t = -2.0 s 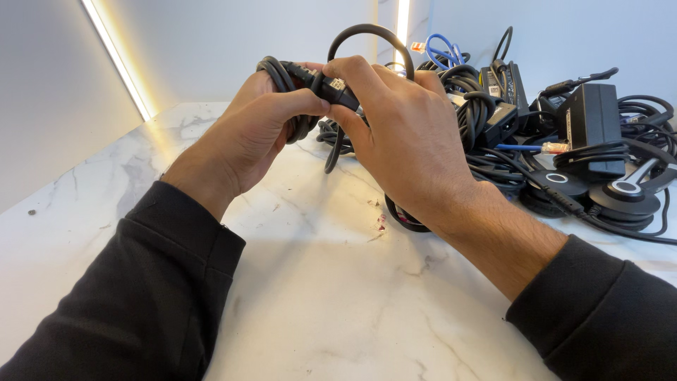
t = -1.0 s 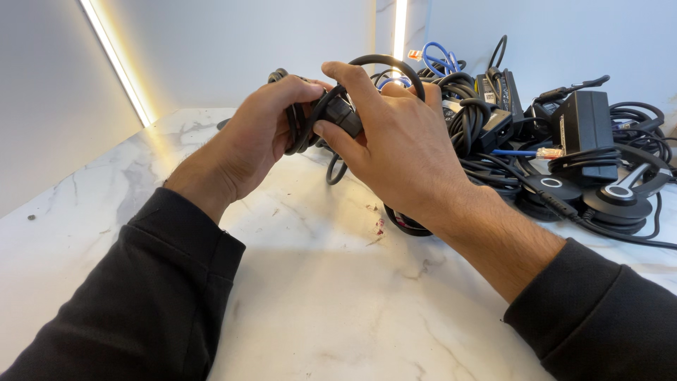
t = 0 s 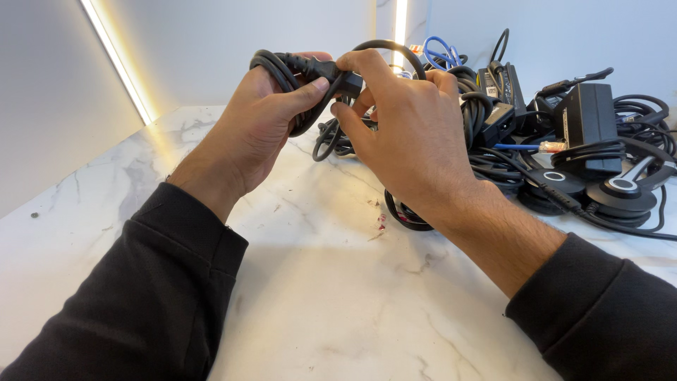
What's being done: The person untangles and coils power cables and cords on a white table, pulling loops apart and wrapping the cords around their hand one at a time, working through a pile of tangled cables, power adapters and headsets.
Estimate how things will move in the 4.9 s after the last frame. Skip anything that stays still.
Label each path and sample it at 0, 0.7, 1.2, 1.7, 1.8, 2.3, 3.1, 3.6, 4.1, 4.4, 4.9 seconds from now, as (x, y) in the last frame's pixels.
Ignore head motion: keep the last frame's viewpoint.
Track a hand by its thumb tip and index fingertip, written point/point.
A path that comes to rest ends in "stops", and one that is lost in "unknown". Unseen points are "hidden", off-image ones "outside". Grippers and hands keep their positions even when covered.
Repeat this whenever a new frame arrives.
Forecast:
black power cord with three-pin plug: (317, 76) (287, 92) (288, 87) (286, 96) (287, 102) (291, 105) (298, 111) (328, 125) (345, 124) (342, 134) (345, 136)
left hand: (326, 83)/(326, 63) (265, 37)/(291, 46) (270, 37)/(284, 53) (300, 50)/(324, 59) (307, 69)/(329, 64) (259, 53)/(299, 48) (262, 67)/(296, 60) (262, 54)/(288, 72) (247, 59)/(317, 44) (241, 72)/(317, 63) (248, 80)/(320, 69)
right hand: (338, 111)/(345, 66) (357, 104)/(365, 99) (311, 123)/(328, 66) (298, 150)/(339, 40) (297, 156)/(313, 55) (322, 115)/(323, 67) (356, 146)/(347, 76) (380, 143)/(371, 113) (391, 174)/(395, 160) (377, 182)/(396, 171) (384, 174)/(395, 168)

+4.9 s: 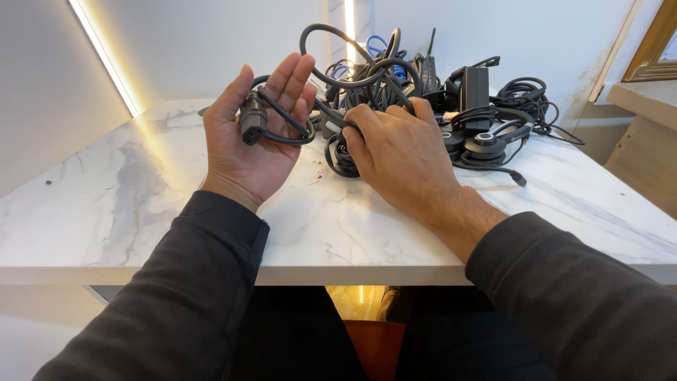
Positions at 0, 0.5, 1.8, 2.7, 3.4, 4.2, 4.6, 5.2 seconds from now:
black power cord with three-pin plug: (317, 106) (322, 107) (324, 95) (314, 130) (313, 68) (314, 48) (327, 93) (321, 91)
left hand: (246, 66)/(297, 57) (234, 64)/(299, 60) (330, 100)/(310, 91) (251, 90)/(274, 101) (316, 57)/(261, 8) (327, 43)/outside (336, 81)/(329, 79) (335, 83)/(326, 78)
right hand: (347, 133)/(356, 129) (350, 135)/(365, 131) (360, 141)/(365, 143) (358, 146)/(350, 135) (351, 107)/(349, 101) (346, 86)/(355, 88) (349, 125)/(356, 124) (354, 136)/(359, 129)

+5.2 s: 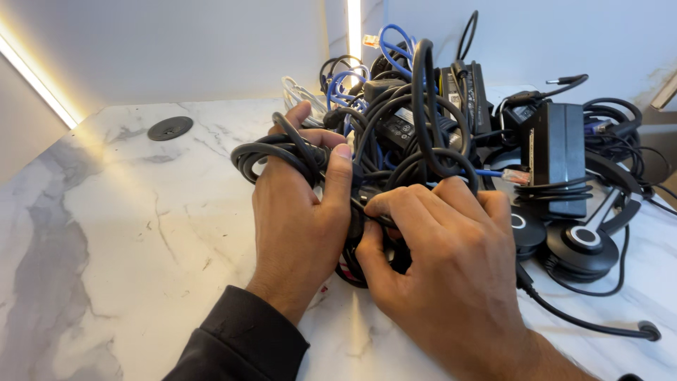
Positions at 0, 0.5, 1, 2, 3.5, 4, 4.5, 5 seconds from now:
black power cord with three-pin plug: (323, 164) (331, 165) (323, 143) (309, 134) (303, 133) (297, 133) (300, 133) (257, 123)
left hand: (342, 153)/(329, 142) (318, 130)/(322, 118) (332, 141)/(332, 112) (305, 111)/(305, 111) (325, 128)/(311, 158) (261, 99)/(289, 153) (267, 93)/(287, 115) (175, 70)/(192, 105)
right hand: (368, 229)/(375, 221) (365, 196)/(365, 186) (379, 174)/(374, 159) (362, 123)/(340, 104) (360, 117)/(353, 103) (342, 90)/(327, 110) (370, 67)/(351, 61) (300, 133)/(294, 116)

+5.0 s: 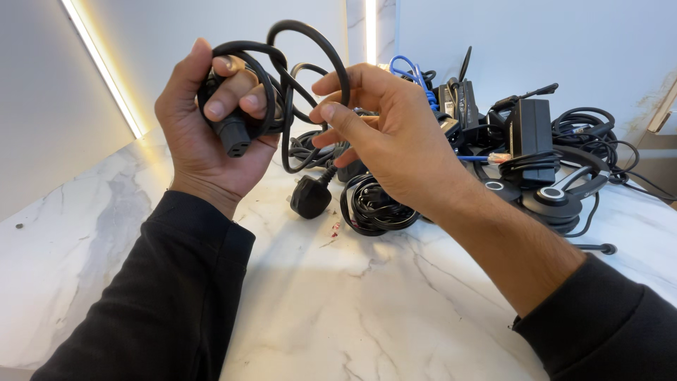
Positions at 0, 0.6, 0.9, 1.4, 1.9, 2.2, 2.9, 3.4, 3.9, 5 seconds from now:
black power cord with three-pin plug: (280, 101) (255, 96) (252, 96) (251, 96) (267, 92) (277, 80) (314, 95) (320, 97) (349, 100) (354, 115)
left hand: (196, 42)/(213, 81) (167, 51)/(183, 82) (162, 53)/(176, 78) (170, 49)/(188, 70) (190, 47)/(210, 49) (189, 55)/(199, 81) (241, 59)/(232, 90) (264, 74)/(276, 69) (309, 78)/(333, 95) (330, 106)/(333, 118)
right hand: (327, 111)/(319, 94) (314, 115)/(309, 100) (325, 98)/(309, 104) (314, 133)/(329, 77) (309, 157)/(308, 95) (325, 83)/(315, 77) (390, 100)/(373, 116) (393, 79)/(385, 106) (411, 65)/(374, 95) (375, 84)/(364, 98)

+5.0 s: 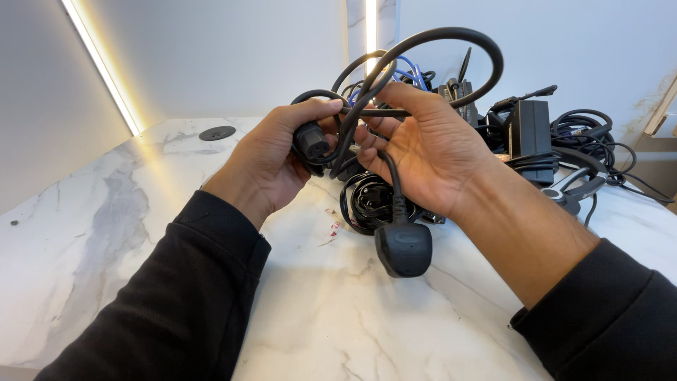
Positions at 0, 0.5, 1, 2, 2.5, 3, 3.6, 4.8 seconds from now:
black power cord with three-pin plug: (354, 114) (292, 135) (268, 116) (273, 114) (281, 110) (289, 113) (276, 136) (263, 114)
left hand: (330, 106)/(334, 117) (260, 95)/(260, 98) (231, 78)/(239, 87) (293, 86)/(292, 94) (311, 95)/(314, 98) (302, 105)/(298, 112) (253, 112)/(255, 126) (275, 80)/(277, 108)
right hand: (376, 83)/(365, 98) (368, 166)/(345, 111) (367, 130)/(354, 118) (336, 133)/(323, 125) (331, 131)/(332, 113) (344, 118)/(332, 128) (336, 154)/(342, 141) (326, 145)/(319, 164)

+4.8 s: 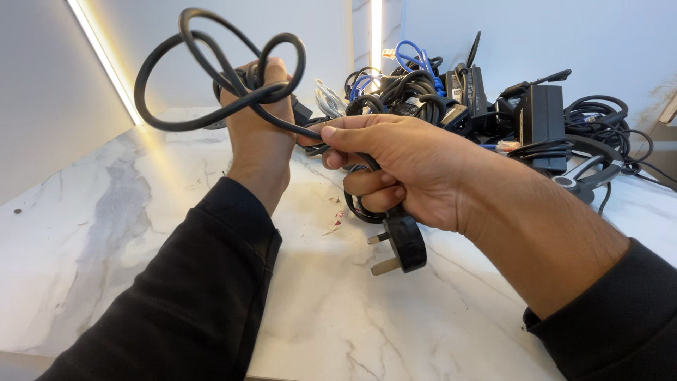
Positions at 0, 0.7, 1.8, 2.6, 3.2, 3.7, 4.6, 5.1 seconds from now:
black power cord with three-pin plug: (264, 97) (290, 111) (261, 112) (295, 108) (338, 73) (358, 87) (370, 99) (375, 116)
left hand: (277, 63)/(279, 92) (289, 72)/(279, 71) (241, 106)/(252, 113) (298, 64)/(287, 65) (324, 99)/(305, 83) (348, 93)/(339, 67) (353, 104)/(342, 89) (386, 138)/(378, 116)
right hand: (330, 129)/(322, 149) (303, 142)/(338, 126) (301, 159)/(309, 140) (341, 105)/(347, 118) (399, 74)/(368, 79) (416, 62)/(404, 69) (458, 48)/(456, 36) (409, 78)/(392, 71)

